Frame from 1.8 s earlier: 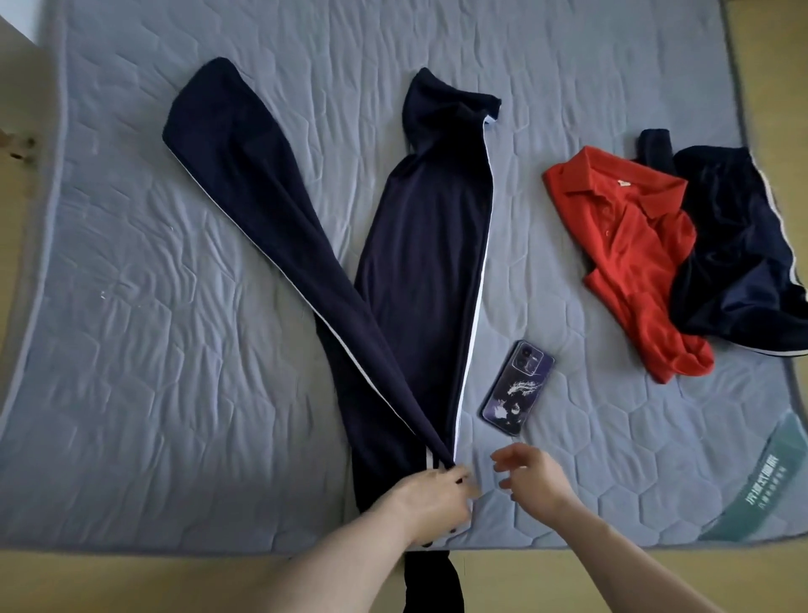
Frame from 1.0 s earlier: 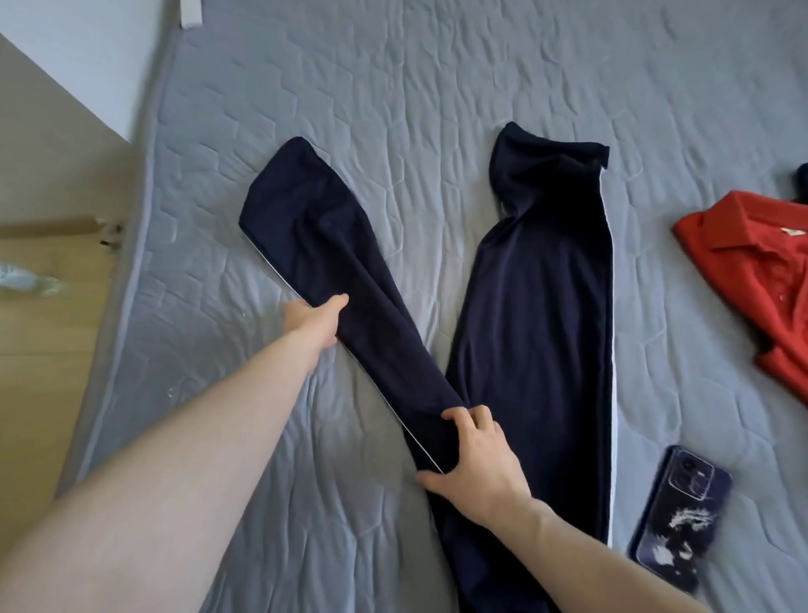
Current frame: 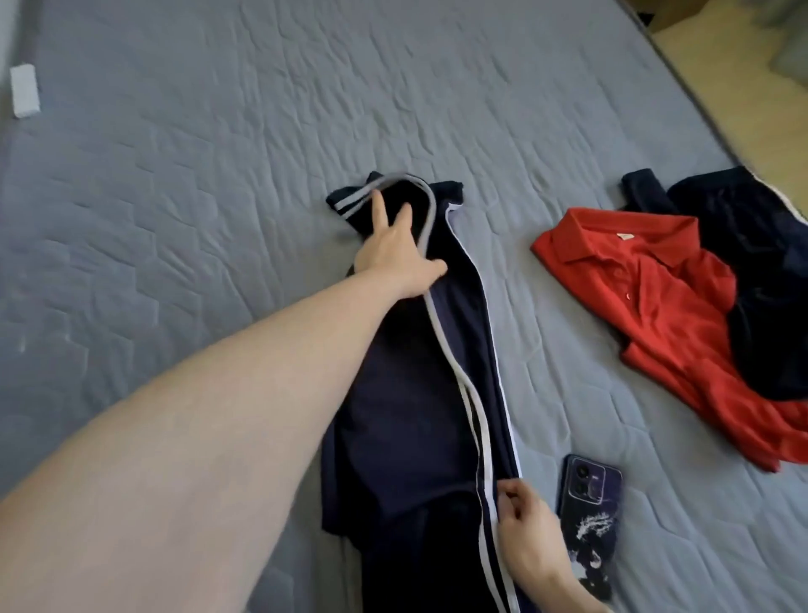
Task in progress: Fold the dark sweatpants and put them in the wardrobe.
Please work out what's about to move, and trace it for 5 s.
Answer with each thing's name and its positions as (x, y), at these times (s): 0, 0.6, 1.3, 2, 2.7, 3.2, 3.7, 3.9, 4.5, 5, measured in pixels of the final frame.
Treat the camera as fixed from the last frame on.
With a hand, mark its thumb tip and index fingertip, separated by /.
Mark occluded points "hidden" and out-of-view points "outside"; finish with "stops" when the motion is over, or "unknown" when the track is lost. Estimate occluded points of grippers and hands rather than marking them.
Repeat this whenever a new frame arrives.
dark navy sweatpants with white stripes: (419, 423) (421, 433) (427, 450) (420, 513) (417, 394) (422, 400) outside outside (427, 448) (427, 425)
left hand: (439, 264)/(407, 201) (379, 409)/(377, 366) outside outside (373, 520)/(329, 509) (388, 517)/(377, 516) outside outside (318, 377)/(336, 404) (368, 423)/(327, 417)
right hand: (503, 497)/(496, 509) (521, 507)/(530, 517) outside outside (490, 512)/(529, 475) (493, 522)/(505, 514) outside outside (544, 378)/(563, 366) (478, 407)/(522, 378)

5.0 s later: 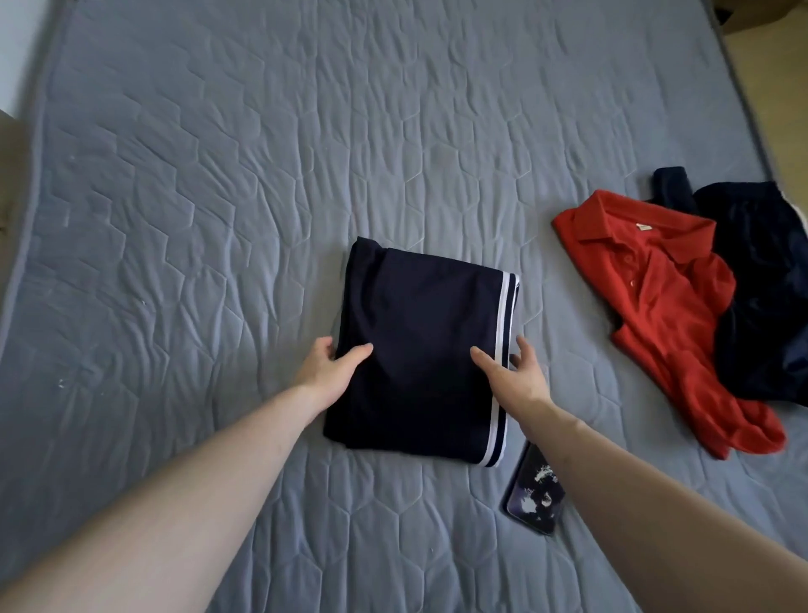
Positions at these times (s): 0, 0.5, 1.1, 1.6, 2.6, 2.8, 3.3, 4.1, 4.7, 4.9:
dark navy sweatpants with white stripes: (423, 354) (423, 383) outside hidden hidden hidden hidden hidden hidden hidden
left hand: (372, 343)/(333, 336) (399, 358)/(390, 338) outside unknown
right hand: (471, 347)/(515, 333) (455, 374)/(464, 339) outside unknown

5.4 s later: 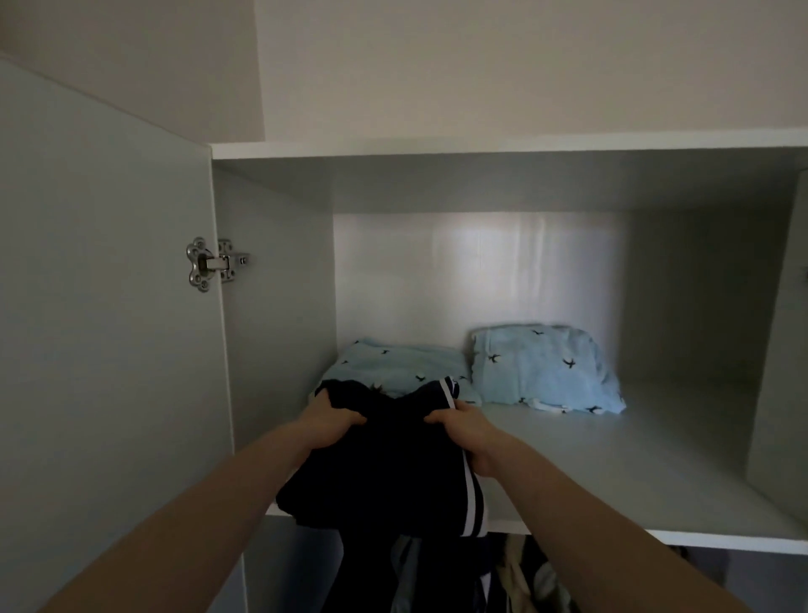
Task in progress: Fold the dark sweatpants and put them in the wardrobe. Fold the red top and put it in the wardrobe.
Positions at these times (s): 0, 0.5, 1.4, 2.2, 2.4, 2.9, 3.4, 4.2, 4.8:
dark navy sweatpants with white stripes: (388, 460) (360, 451) (352, 454) (337, 448) (360, 465) hidden hidden hidden hidden
left hand: (367, 423)/(347, 393) (334, 420)/(314, 385) (375, 429)/(364, 416) (427, 459)/(431, 436) (537, 568)/(546, 522) outside unknown
right hand: (426, 421)/(424, 411) (394, 427)/(400, 415) (398, 426)/(411, 412) (467, 491)/(470, 458) (605, 579)/(596, 520) unknown

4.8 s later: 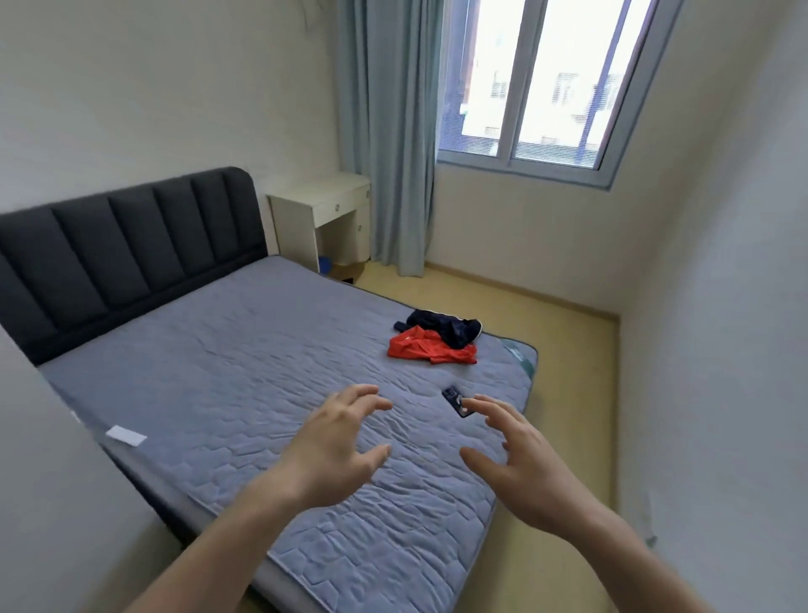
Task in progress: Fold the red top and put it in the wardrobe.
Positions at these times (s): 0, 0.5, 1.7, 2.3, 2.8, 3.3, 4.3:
left hand: (391, 443)/(393, 399) (492, 364)/(483, 340) (445, 324)/(434, 317) (427, 371)/(420, 365) (430, 381)/(426, 378) (430, 391)/(428, 386) (444, 348)/(414, 344)
right hand: (461, 448)/(461, 399) (545, 355)/(536, 330) (493, 311)/(483, 307) (468, 354)/(461, 351) (452, 348)/(447, 348) (473, 361)/(464, 362) (437, 300)/(441, 305)

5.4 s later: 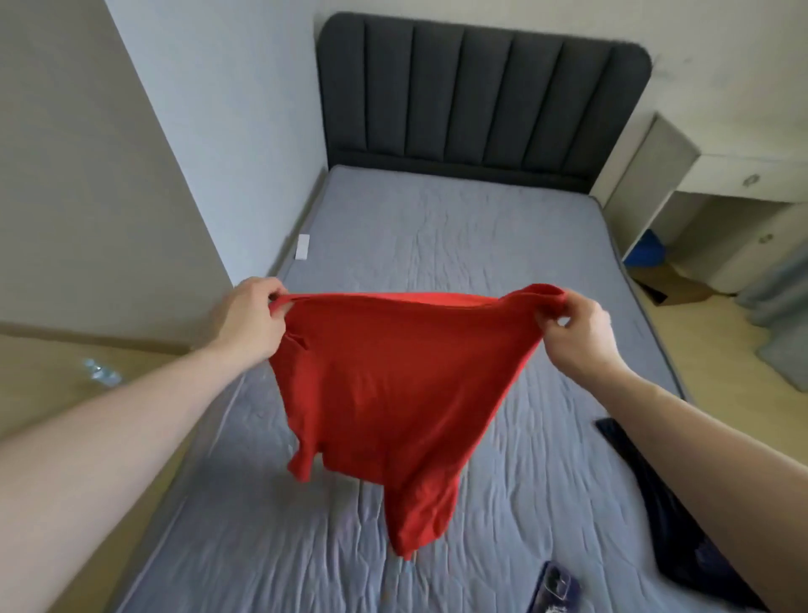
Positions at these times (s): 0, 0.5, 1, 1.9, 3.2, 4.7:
red polo shirt: (391, 398) (413, 332) (398, 524) (392, 544) (430, 532) (437, 531)
left hand: (284, 305)/(288, 308) (225, 343)/(268, 335) (294, 608)/(324, 600) (318, 470)/(300, 457) (448, 434)/(436, 438) outside
right hand: (544, 319)/(531, 310) (557, 359)/(537, 351) outside (433, 550)/(436, 523) (504, 567)/(498, 535) outside

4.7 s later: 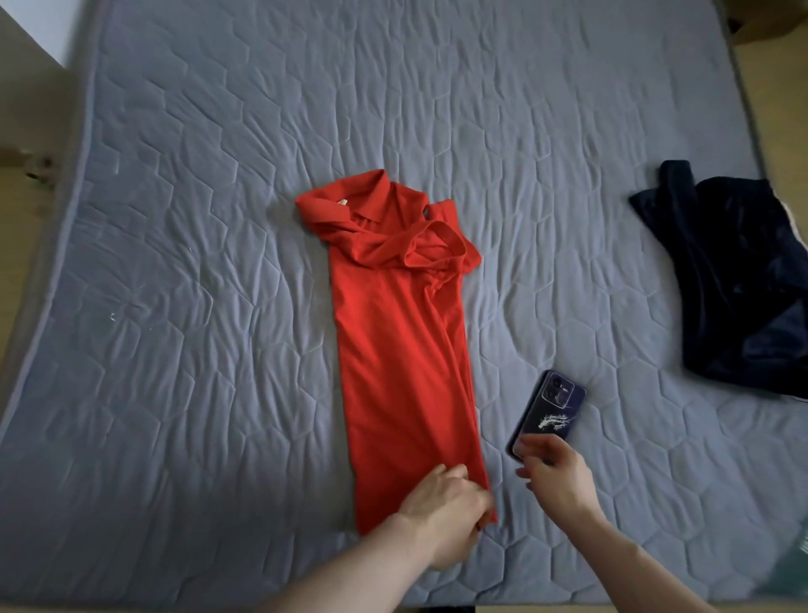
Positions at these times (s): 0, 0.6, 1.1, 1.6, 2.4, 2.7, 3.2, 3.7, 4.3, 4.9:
red polo shirt: (404, 354) (404, 353) (400, 346) (403, 344) (405, 354) (405, 359) (401, 392) (405, 473) (398, 382) (398, 358)
left hand: (470, 519)/(480, 511) (352, 273)/(340, 254) (373, 233)/(359, 209) (394, 251)/(378, 231) (352, 408)/(335, 374) (376, 498)/(363, 501) (341, 546)/(324, 553) outside (325, 396)/(345, 353) (351, 320)/(325, 296)
right hand: (535, 465)/(519, 445) (432, 359)/(449, 309) (425, 381)/(452, 322) (429, 384)/(452, 322) (448, 414)/(483, 369) (458, 491)/(468, 502) (468, 556)/(481, 560) outside (488, 379)/(474, 361) (440, 351)/(477, 329)

